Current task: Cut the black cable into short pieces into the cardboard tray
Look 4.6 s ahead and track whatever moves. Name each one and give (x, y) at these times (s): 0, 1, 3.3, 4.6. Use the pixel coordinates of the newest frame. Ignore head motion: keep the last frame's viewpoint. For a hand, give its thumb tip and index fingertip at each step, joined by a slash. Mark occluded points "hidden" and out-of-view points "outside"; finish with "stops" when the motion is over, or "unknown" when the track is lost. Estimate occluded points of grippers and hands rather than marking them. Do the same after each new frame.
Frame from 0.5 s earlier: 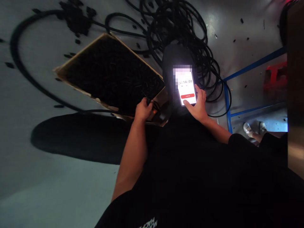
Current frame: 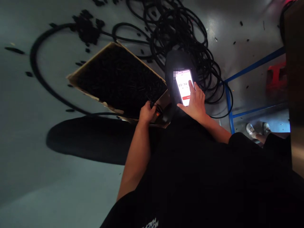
smartphone: (185, 87) (282, 57) hidden hidden
scissors with black and orange handles: (157, 110) (156, 108) (139, 97) (141, 101)
right hand: (180, 103)/(187, 79) (257, 87)/(292, 48) (136, 104)/(140, 96) (135, 107)/(142, 102)

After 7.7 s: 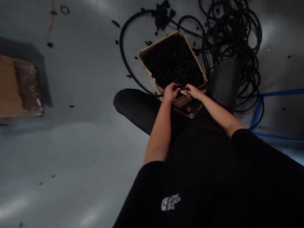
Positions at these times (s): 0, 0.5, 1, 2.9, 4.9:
left hand: (179, 89)/(178, 87) (178, 87)/(179, 87) (175, 84)/(173, 84) (177, 86)/(177, 91) (173, 85)/(173, 86)

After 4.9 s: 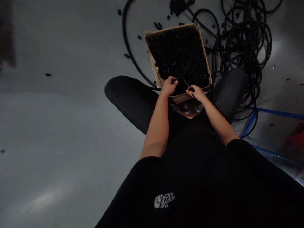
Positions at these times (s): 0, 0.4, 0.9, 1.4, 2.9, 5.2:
left hand: (177, 82)/(176, 82) (182, 83)/(180, 81) (181, 85)/(182, 85) (180, 81)/(178, 87) (179, 83)/(178, 87) (185, 83)/(181, 90)

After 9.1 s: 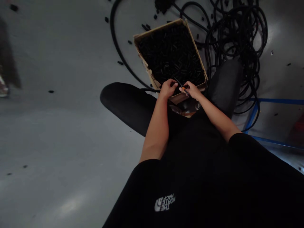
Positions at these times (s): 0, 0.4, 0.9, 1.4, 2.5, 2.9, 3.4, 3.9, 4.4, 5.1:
right hand: (177, 89)/(184, 88) (178, 92)/(184, 89) (178, 94)/(183, 89) (179, 93)/(183, 89) (180, 92)/(182, 89) (180, 97)/(180, 91) (176, 90)/(183, 89) (176, 91)/(184, 89) (181, 94)/(184, 89) (176, 89)/(184, 88)

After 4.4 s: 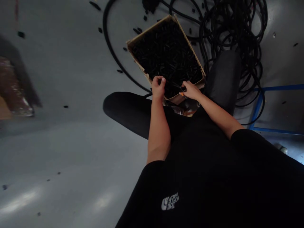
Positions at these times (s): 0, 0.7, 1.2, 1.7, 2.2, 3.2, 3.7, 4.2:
long black cable: (150, 94) (157, 92) (155, 94) (152, 95) stops
left hand: (167, 75)/(164, 79) (178, 82)/(175, 83) (176, 82)/(172, 88) (175, 81)/(173, 89) (172, 78)/(169, 81) (174, 81)/(173, 89) (176, 82)/(175, 90) (169, 75)/(167, 80)
right hand: (180, 93)/(181, 88) (174, 89)/(182, 87) (173, 91)/(182, 87) (172, 90)/(181, 86) (180, 94)/(180, 89) (173, 93)/(182, 88) (173, 92)/(182, 87) (180, 94)/(180, 89)

